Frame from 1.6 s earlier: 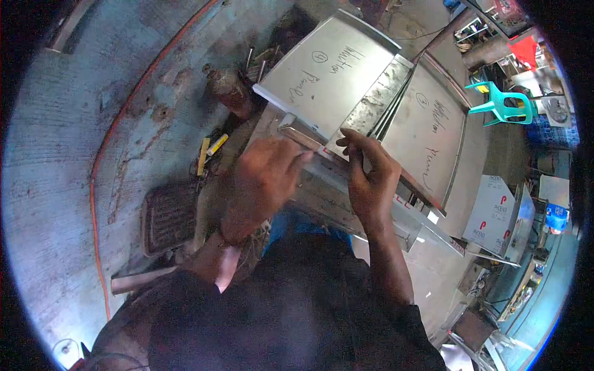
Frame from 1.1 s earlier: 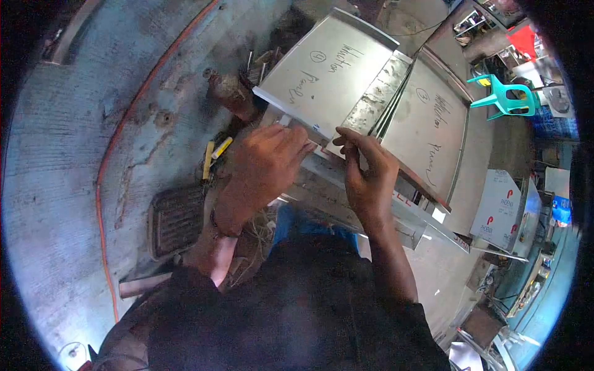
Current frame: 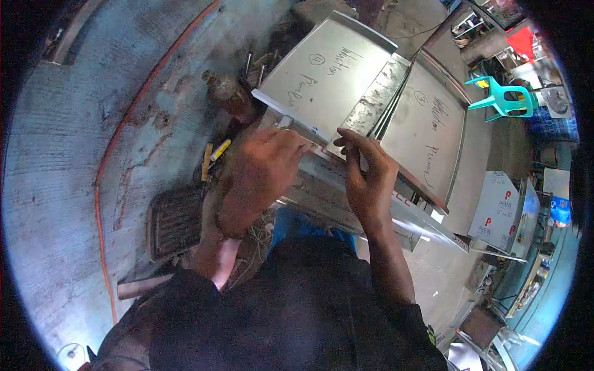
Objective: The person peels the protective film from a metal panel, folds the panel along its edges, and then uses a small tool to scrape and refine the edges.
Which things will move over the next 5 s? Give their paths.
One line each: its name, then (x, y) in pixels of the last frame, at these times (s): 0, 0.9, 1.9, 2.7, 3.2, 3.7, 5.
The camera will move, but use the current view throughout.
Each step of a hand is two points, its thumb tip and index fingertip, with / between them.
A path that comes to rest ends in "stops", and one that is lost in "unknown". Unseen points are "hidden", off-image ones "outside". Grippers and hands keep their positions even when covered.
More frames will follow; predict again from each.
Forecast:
film-covered steel panel with folded edges: (334, 173) (335, 171) (336, 171) (336, 171) (333, 169) (332, 172) (314, 179)
left hand: (309, 148)/(299, 149) (311, 150)/(303, 147) (311, 147)/(299, 144) (310, 148)/(298, 143) (303, 147)/(295, 142) (303, 146)/(295, 139) (305, 95)/(292, 93)
right hand: (350, 148)/(345, 130) (349, 147)/(345, 129) (350, 149)/(344, 131) (350, 148)/(344, 130) (350, 145)/(341, 130) (349, 145)/(340, 130) (326, 164)/(327, 146)

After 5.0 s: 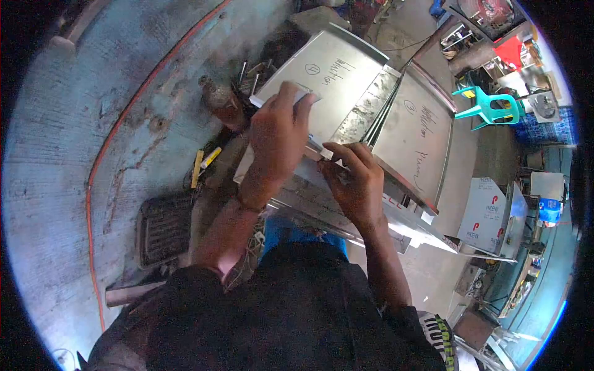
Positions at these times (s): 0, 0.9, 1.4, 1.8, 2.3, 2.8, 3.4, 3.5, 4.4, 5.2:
film-covered steel panel with folded edges: (317, 176) (356, 181) (348, 181) (347, 181) (346, 181) (337, 178) (334, 181) (335, 180) (376, 193) (373, 191)
small bluish scraper blade: (303, 95) (332, 103) hidden hidden hidden (332, 107) (331, 110) (331, 110) (331, 110) hidden
left hand: (312, 98)/(300, 96) (335, 105)/(322, 101) (330, 153)/(322, 146) (326, 162)/(315, 156) (328, 168)/(323, 161) (336, 106)/(323, 102) (332, 112)/(321, 109) (332, 113)/(322, 108) (334, 110)/(321, 103) (343, 113)/(334, 107)
right hand: (328, 163)/(330, 146) (397, 177)/(400, 174) (362, 172)/(366, 165) (361, 174)/(367, 168) (365, 167)/(368, 164) (355, 170)/(355, 160) (348, 173)/(339, 161) (353, 175)/(346, 164) (420, 178)/(420, 170) (399, 172)/(401, 182)

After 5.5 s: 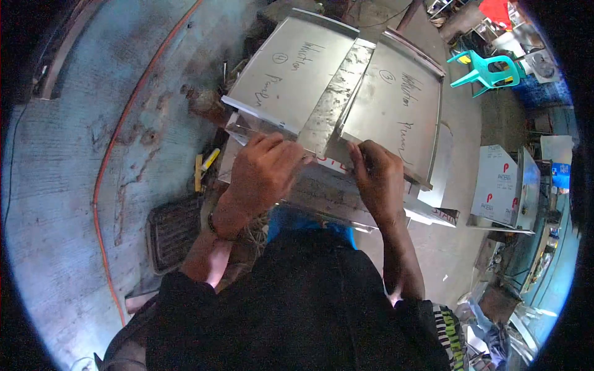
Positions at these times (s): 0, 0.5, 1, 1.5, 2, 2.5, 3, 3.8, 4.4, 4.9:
left hand: (308, 163)/(300, 156) (308, 165)/(305, 158) (307, 163)/(305, 154) (309, 160)/(304, 155) (307, 160)/(306, 153) (310, 161)/(309, 153) (315, 159)/(311, 152) (320, 160)/(312, 159) (321, 159)/(313, 155) (322, 166)/(315, 161)
right hand: (353, 148)/(362, 157) (353, 147)/(360, 153) (351, 145)/(358, 152) (351, 144)/(359, 154) (352, 145)/(361, 155) (351, 144)/(359, 152) (352, 143)/(360, 149) (350, 159)/(347, 142) (346, 167)/(346, 146) (343, 170)/(341, 154)

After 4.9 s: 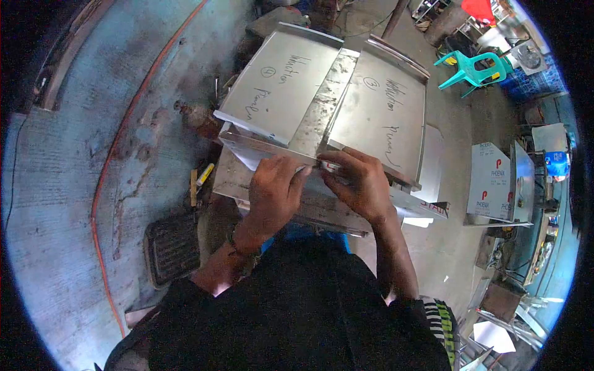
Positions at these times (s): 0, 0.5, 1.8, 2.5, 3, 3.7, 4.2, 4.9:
film-covered steel panel with folded edges: (316, 176) (312, 177) (353, 187) (353, 187) (346, 187) stops
small bluish scraper blade: hidden (277, 161) (324, 119) stops
left hand: (307, 170)/(300, 166) (295, 152)/(288, 149) (328, 117)/(314, 111) (331, 119)/(317, 116) stops
right hand: (328, 173)/(325, 158) (333, 173)/(330, 166) (508, 226)/(506, 221) (393, 201)/(397, 193) (386, 195)/(387, 187) (394, 193)/(395, 188) (391, 190)/(392, 184) (387, 196)/(387, 188)

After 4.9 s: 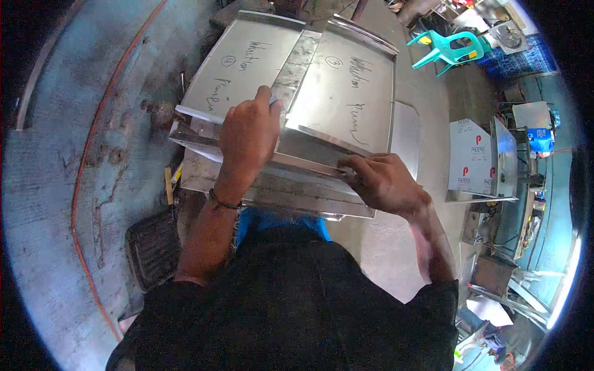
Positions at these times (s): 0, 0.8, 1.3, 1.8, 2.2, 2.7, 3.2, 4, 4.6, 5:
thin strip of protective film: hidden hidden hidden hidden hidden hidden hidden (400, 188) (450, 193) (417, 213)
left hand: (280, 103)/(265, 102) (279, 101)/(264, 101) (283, 98)/(268, 98) (281, 101)/(266, 99) (282, 98)/(267, 98) (283, 99)/(267, 100) (280, 102)/(266, 100) (281, 101)/(266, 98) (281, 98)/(267, 90) (279, 97)/(266, 90)
right hand: (349, 177)/(347, 168) (362, 179)/(360, 172) (430, 175)/(422, 175) (391, 150)/(387, 157) (411, 156)/(397, 162) (420, 146)/(417, 171) (355, 183)/(361, 176) (403, 186)/(407, 180) (455, 198)/(454, 195) (434, 207)/(427, 204)

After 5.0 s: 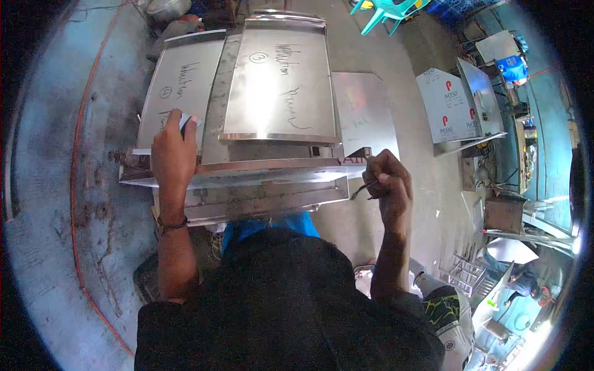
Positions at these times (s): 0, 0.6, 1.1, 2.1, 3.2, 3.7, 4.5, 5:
film-covered steel panel with folded edges: (252, 173) (252, 173) (253, 174) (245, 172) (245, 172) (245, 172) (213, 174) (208, 155)
small bluish scraper blade: (187, 121) (187, 123) (188, 123) (186, 123) hidden hidden (86, 191) hidden
thin strip of protective film: hidden hidden (343, 165) (387, 160) (217, 220) hidden hidden hidden
left hand: (191, 119)/(180, 116) (192, 122)/(180, 118) (192, 121)/(181, 119) (192, 122)/(182, 121) (196, 128)/(187, 126) (196, 127)/(188, 127) (82, 196)/(90, 191) (112, 180)/(117, 176)
right hand: (382, 176)/(375, 174) (351, 162)/(354, 157) (343, 166)/(349, 162) (416, 146)/(406, 150) (205, 203)/(209, 195) (274, 165)/(270, 207) (192, 187)/(195, 168) (203, 199)/(212, 187)

